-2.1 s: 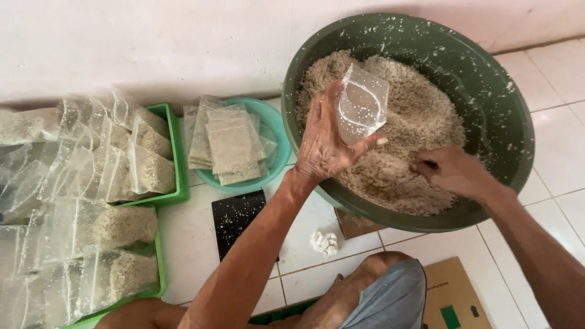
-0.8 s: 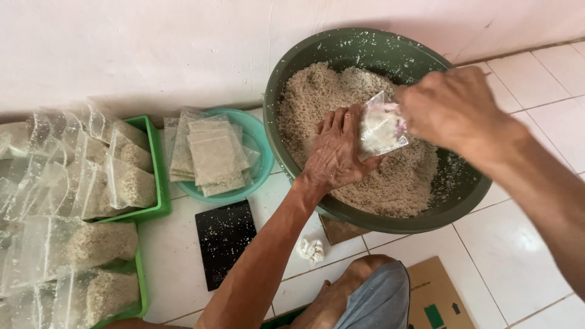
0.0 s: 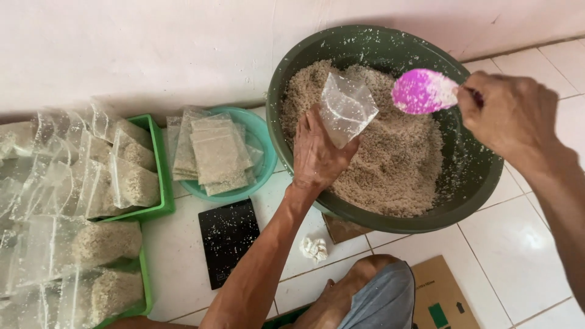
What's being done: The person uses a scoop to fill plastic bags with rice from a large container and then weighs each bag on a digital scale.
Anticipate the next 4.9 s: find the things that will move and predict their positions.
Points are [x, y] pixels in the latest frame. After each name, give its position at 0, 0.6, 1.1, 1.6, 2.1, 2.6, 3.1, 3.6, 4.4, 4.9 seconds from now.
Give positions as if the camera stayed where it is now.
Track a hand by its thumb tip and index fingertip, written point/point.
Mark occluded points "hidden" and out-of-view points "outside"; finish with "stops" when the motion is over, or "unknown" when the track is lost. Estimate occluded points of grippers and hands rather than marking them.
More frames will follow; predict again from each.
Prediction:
clear zip bag of rice: [346, 112] [339, 110] [349, 116] [356, 119] [357, 122] [355, 119] [360, 115] [355, 128] [361, 110] [337, 89]
pink plastic scoop: [436, 92] [376, 144] [400, 144] [444, 91] [406, 93] [364, 106] [415, 62] [349, 82] [356, 52] [418, 126]
left hand: [360, 138]/[321, 104] [365, 132]/[315, 98] [371, 141]/[323, 96] [378, 149]/[335, 99] [377, 147]/[335, 101] [370, 147]/[333, 101] [368, 144]/[331, 101] [377, 148]/[330, 108] [362, 142]/[340, 115] [362, 126]/[322, 92]
right hand: [473, 85]/[476, 90] [386, 152]/[386, 148] [419, 144]/[417, 147] [480, 85]/[476, 90] [443, 74]/[440, 80] [394, 98]/[385, 92] [439, 70]/[446, 76] [365, 110]/[374, 107] [382, 81]/[391, 87] [445, 130]/[441, 131]

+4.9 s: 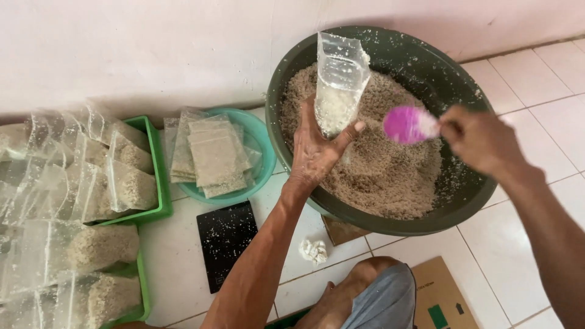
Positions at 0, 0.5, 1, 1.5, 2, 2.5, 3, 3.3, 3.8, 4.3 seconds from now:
clear zip bag of rice: [339, 90] [348, 92] [363, 99] [365, 107] [369, 108] [360, 100] [356, 106] [348, 104] [336, 102] [368, 112]
pink plastic scoop: [420, 126] [381, 168] [423, 132] [436, 68] [387, 92] [426, 50] [418, 141] [389, 162] [386, 156] [451, 122]
left hand: [365, 127]/[324, 93] [365, 126]/[329, 96] [370, 140]/[343, 93] [370, 147]/[344, 101] [370, 147]/[345, 106] [369, 140]/[343, 103] [363, 141]/[350, 102] [358, 136]/[343, 106] [358, 136]/[335, 93] [373, 152]/[348, 111]
right hand: [447, 130]/[443, 131] [391, 172]/[387, 172] [453, 130]/[449, 136] [487, 54]/[488, 62] [430, 72]/[437, 94] [477, 29]/[485, 32] [443, 141]/[446, 151] [416, 167]/[417, 171] [400, 163]/[402, 165] [489, 124]/[484, 134]

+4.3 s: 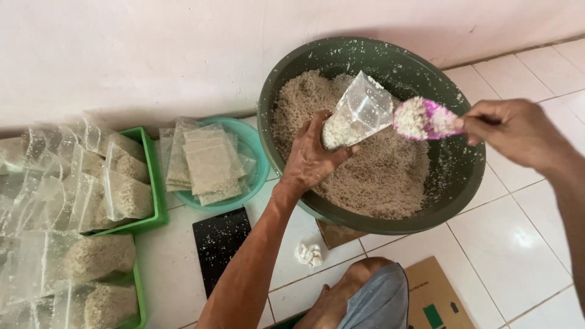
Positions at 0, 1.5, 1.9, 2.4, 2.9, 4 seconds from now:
clear zip bag of rice: [355, 114] [350, 111] [345, 108] [361, 126] [367, 133] [375, 124]
pink plastic scoop: [435, 122] [380, 180] stops
left hand: [361, 153]/[335, 113] [356, 144]/[329, 121] [357, 140]/[326, 117] [305, 91]/[283, 91] [350, 105]/[323, 95] [367, 179]/[362, 134]
right hand: [471, 123]/[466, 132] [397, 149]/[398, 130] [374, 110]/[371, 110] [387, 114]/[383, 120] [392, 118]/[386, 120] [420, 108]/[414, 107]

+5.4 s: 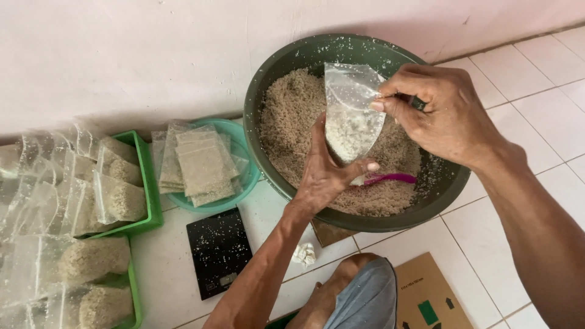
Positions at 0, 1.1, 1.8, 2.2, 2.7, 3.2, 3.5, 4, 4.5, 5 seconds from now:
clear zip bag of rice: [353, 119] [359, 116] [175, 238] [170, 258] [180, 253] [187, 249] stops
left hand: [377, 168]/[333, 108] [351, 163]/[329, 100] [200, 268]/[187, 242] [182, 272]/[172, 259] [195, 267]/[178, 252] [176, 275]/[155, 259] [151, 281]/[145, 278] [152, 283]/[156, 282] stops
right hand: [380, 106]/[380, 103] [404, 95]/[392, 100] [202, 217]/[189, 230] [185, 244]/[181, 252] [204, 247]/[195, 247] [239, 246]/[244, 223] [270, 257]/[274, 243] [264, 261]/[264, 253] [261, 263]/[261, 257] [259, 265]/[259, 259]

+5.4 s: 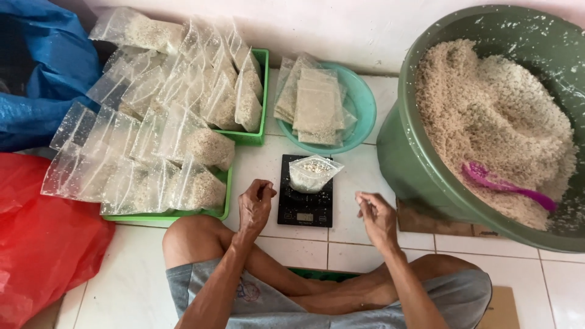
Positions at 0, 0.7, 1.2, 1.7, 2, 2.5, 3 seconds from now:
clear zip bag of rice: [313, 174] [310, 175] [311, 182] [346, 216] [349, 225] [338, 236] [340, 230]
left hand: [268, 185]/[273, 187] [293, 171]/[294, 167] [284, 173]/[282, 165] [337, 206]/[336, 198] [341, 214]/[336, 218] [342, 217]/[330, 222] [331, 215]/[324, 217]
right hand: [359, 199]/[357, 194] [336, 173]/[334, 170] [334, 175]/[330, 176] [355, 200]/[354, 204] [362, 213]/[358, 209] [346, 220]/[346, 222] [350, 216]/[350, 220]

